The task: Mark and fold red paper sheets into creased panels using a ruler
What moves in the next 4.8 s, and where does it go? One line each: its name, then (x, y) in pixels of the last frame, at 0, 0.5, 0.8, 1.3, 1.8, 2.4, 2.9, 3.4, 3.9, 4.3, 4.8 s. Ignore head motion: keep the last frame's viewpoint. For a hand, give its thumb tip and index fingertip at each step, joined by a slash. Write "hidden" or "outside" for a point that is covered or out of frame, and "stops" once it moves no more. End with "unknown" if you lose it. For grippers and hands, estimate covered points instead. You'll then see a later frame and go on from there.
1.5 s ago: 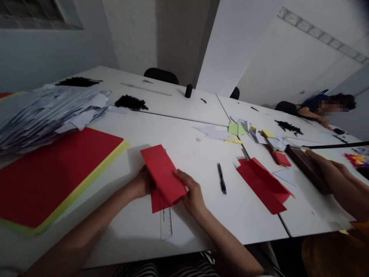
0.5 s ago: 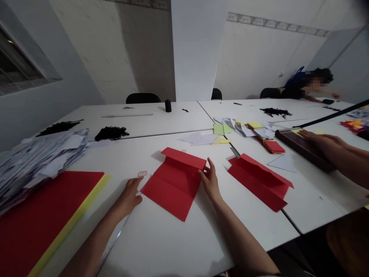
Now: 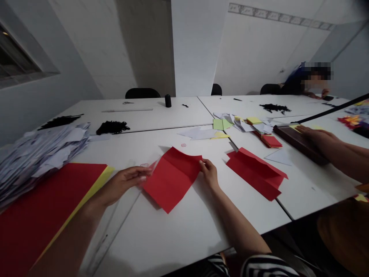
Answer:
creased red paper sheet: (172, 177) (165, 206) (164, 208) (163, 211) (166, 204) (166, 203) (166, 205) (164, 208) (166, 205) stops
clear plastic ruler: (128, 206) (146, 212) (156, 205) (149, 208) (156, 196) (160, 195) (156, 195) (154, 197) (158, 195) (160, 194) (161, 194)
left hand: (145, 179)/(149, 172) (160, 181)/(164, 171) (157, 182)/(160, 173) (159, 183)/(162, 177) (163, 189)/(164, 176) (165, 187)/(166, 176) (164, 188)/(166, 177) (165, 193)/(166, 182) (168, 193)/(168, 181) stops
right hand: (201, 161)/(198, 163) (187, 162)/(186, 165) (175, 161)/(175, 160) (179, 181)/(176, 175) (179, 184)/(178, 176) stops

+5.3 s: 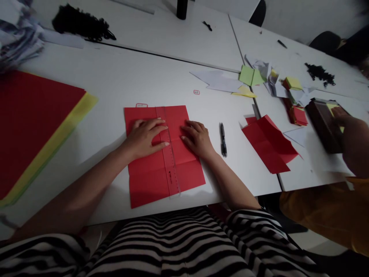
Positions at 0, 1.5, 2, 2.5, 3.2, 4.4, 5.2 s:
creased red paper sheet: (161, 152) (162, 155) (161, 153) (161, 153) (162, 155) (161, 156) (154, 156)
left hand: (167, 143)/(168, 129) (166, 148)/(168, 129) (167, 147)/(168, 129) (167, 147)/(168, 129) (167, 148)/(167, 129) (165, 147)/(165, 128) (155, 140)/(160, 140)
right hand: (182, 137)/(181, 127) (182, 137)/(180, 128) (182, 137)/(181, 127) (182, 137)/(181, 127) (182, 136)/(181, 126) (176, 147)/(167, 136) (180, 173)/(170, 161)

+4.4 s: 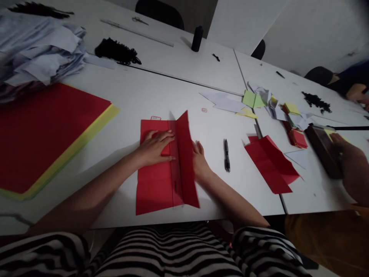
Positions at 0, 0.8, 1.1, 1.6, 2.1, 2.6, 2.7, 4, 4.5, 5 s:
creased red paper sheet: (170, 165) (164, 164) (164, 163) (169, 164) (163, 168) (162, 169) (162, 169) (161, 168) (163, 167) (163, 165)
left hand: (174, 157)/(176, 140) (165, 149)/(169, 150) (163, 149)/(168, 150) (175, 157)/(175, 139) (168, 156)/(175, 142) (163, 151)/(172, 150) (163, 151)/(171, 150) (158, 151)/(168, 142) (162, 154)/(170, 140) (162, 153)/(168, 143)
right hand: (184, 158)/(177, 146) (186, 183)/(178, 171) (194, 212)/(181, 199) (194, 189)/(186, 185) (180, 147)/(179, 147) (179, 125)/(176, 127) (179, 123)/(175, 125) (179, 136)/(175, 133) (181, 128)/(174, 124) (182, 155)/(178, 148)

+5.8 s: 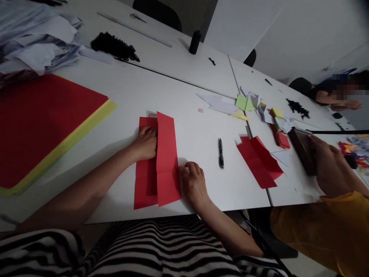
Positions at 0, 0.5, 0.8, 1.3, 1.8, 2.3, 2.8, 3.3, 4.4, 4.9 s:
creased red paper sheet: (160, 162) (160, 161) (160, 160) (164, 165) (174, 162) (178, 161) stops
clear plastic ruler: hidden hidden hidden (174, 162) (168, 161) (166, 162) (169, 159) (168, 159) hidden (167, 161)
left hand: (159, 146)/(165, 139) (157, 146)/(163, 143) (157, 146)/(164, 142) (171, 153)/(178, 142) (168, 151)/(173, 143) (167, 156)/(169, 143) (169, 156)/(172, 143) (168, 155)/(172, 143) unknown
right hand: (184, 173)/(178, 167) (189, 193)/(180, 185) (190, 209)/(180, 200) (201, 158)/(196, 152) (194, 139)/(190, 141) (196, 139)/(194, 142) stops

